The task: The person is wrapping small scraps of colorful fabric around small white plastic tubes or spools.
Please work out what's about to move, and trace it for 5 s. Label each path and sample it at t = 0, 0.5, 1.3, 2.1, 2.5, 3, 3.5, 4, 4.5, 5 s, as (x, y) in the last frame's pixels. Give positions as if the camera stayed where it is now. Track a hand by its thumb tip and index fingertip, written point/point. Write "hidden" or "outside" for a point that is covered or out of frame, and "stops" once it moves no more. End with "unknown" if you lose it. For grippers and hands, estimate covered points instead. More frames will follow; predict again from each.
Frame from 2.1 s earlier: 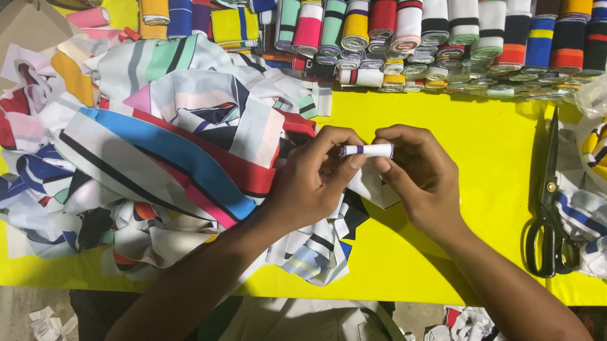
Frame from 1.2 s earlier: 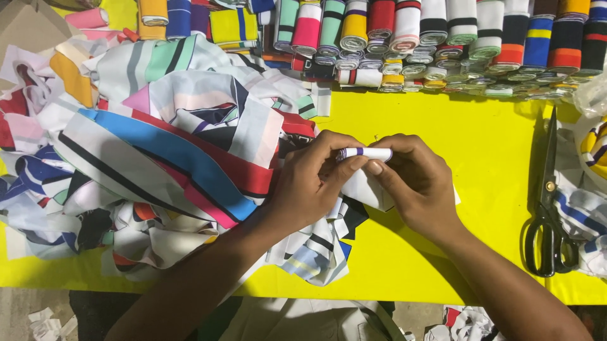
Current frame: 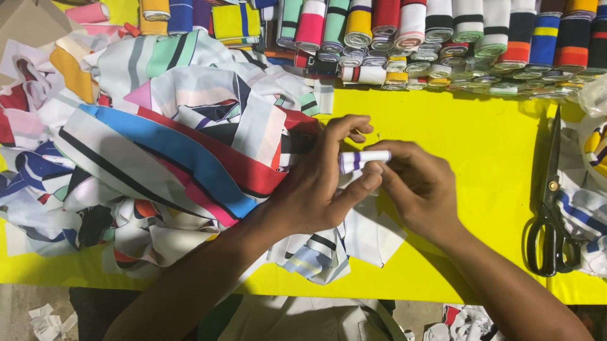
white fabric strip with purple stripe: (365, 159) (376, 149) (368, 150) (370, 145) (369, 150) stops
left hand: (374, 175)/(364, 121) (361, 159)/(361, 144) (363, 158)/(358, 147) (362, 159)/(362, 141) (361, 158)/(363, 141) (355, 159)/(367, 144) (365, 157)/(360, 141) (363, 156)/(358, 141) (359, 161)/(362, 146) (363, 158)/(362, 145)
right hand: (374, 166)/(371, 151) (385, 158)/(384, 140) (378, 160)/(377, 143) (386, 152)/(372, 125) (377, 163)/(377, 144) (389, 163)/(377, 153) (379, 155)/(375, 144) (375, 159)/(374, 145) (381, 161)/(380, 146) (383, 164)/(382, 151)

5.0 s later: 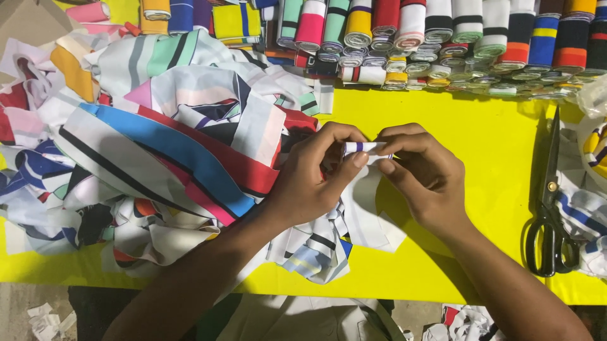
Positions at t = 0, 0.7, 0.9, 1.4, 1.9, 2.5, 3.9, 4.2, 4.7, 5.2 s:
white fabric strip with purple stripe: (367, 151) (368, 147) (365, 152) (366, 148) (367, 144) (367, 150) (374, 147) (371, 149) (363, 138) (363, 139)
left hand: (363, 158)/(363, 145) (358, 160)/(363, 141) (355, 156)/(364, 141) (358, 161)/(365, 135) (357, 155)/(362, 135) (351, 154)/(364, 138) (357, 157)/(365, 136) (348, 154)/(364, 128) (351, 150)/(353, 130) (352, 148)/(354, 129)
right hand: (384, 164)/(382, 151) (382, 159)/(377, 140) (382, 160)/(377, 142) (380, 161)/(380, 144) (383, 156)/(374, 136) (383, 159)/(377, 142) (385, 160)/(379, 138) (386, 159)/(376, 139) (388, 156)/(393, 112) (377, 159)/(379, 117)

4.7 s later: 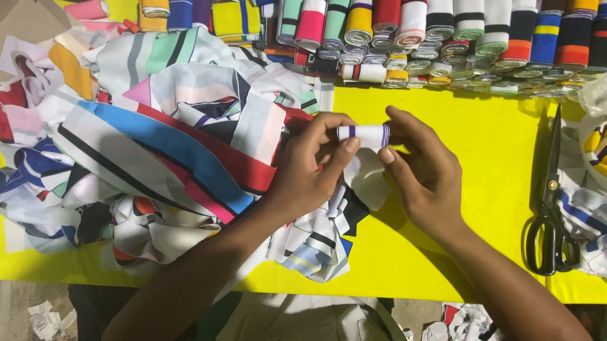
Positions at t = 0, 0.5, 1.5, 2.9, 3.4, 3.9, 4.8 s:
white fabric strip with purple stripe: (363, 136) (363, 137) (365, 149) stops
left hand: (351, 148)/(353, 128) (352, 146)/(354, 127) (361, 161)/(363, 142) (363, 164)/(366, 142) (361, 165)/(365, 141) (360, 163)/(365, 140) (360, 159)/(360, 139)
right hand: (388, 154)/(393, 110) (377, 158)/(380, 115) (379, 162)/(375, 143) (381, 162)/(378, 144) (382, 161)/(378, 142) (381, 161)/(378, 141) (379, 160)/(375, 135)

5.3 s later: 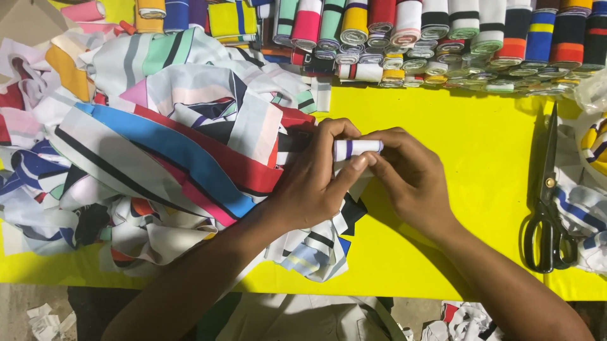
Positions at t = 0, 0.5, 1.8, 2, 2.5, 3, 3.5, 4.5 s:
white fabric strip with purple stripe: (358, 148) (358, 151) (365, 142) (363, 141) (364, 143) (370, 143) (364, 145) (360, 153)
right hand: (372, 159)/(364, 137) (374, 163)/(365, 143) (382, 149)/(375, 115) (382, 150)/(375, 112) (379, 154)/(369, 129) (385, 150)/(375, 131) (382, 154)/(371, 132) (370, 164)/(367, 142)

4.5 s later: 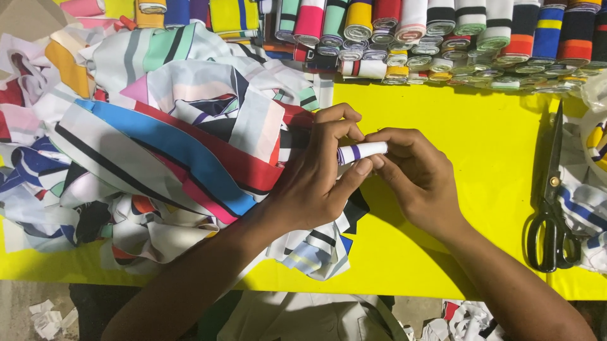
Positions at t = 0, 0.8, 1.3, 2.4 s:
right hand: (372, 163)/(370, 141) (383, 157)/(381, 140) (383, 154)/(380, 138) (378, 153)/(377, 134)

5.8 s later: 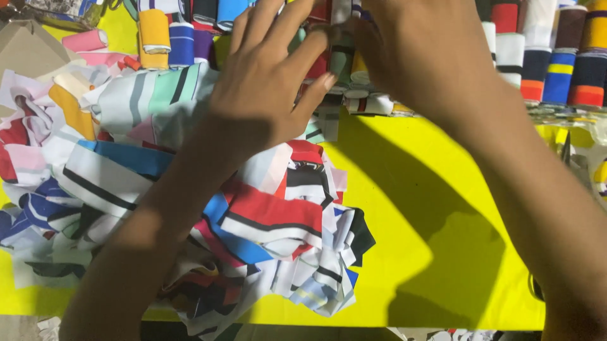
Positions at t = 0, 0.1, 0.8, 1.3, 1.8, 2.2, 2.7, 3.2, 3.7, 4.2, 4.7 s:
red, white and black fabric strip: (272, 212) (272, 212) (317, 258) (437, 278) (420, 257) (393, 240) (425, 236) (367, 210) (382, 227) (385, 221) (389, 222)
left hand: (328, 75)/(321, 47) (316, 99)/(316, 80) (330, 237)/(324, 208) (336, 221)/(351, 209) (420, 254)/(432, 243) (398, 230)/(382, 251) (369, 242)/(374, 214) (329, 157)/(324, 131) (379, 196)/(383, 171) (379, 196)/(374, 173) (382, 197)/(377, 181)

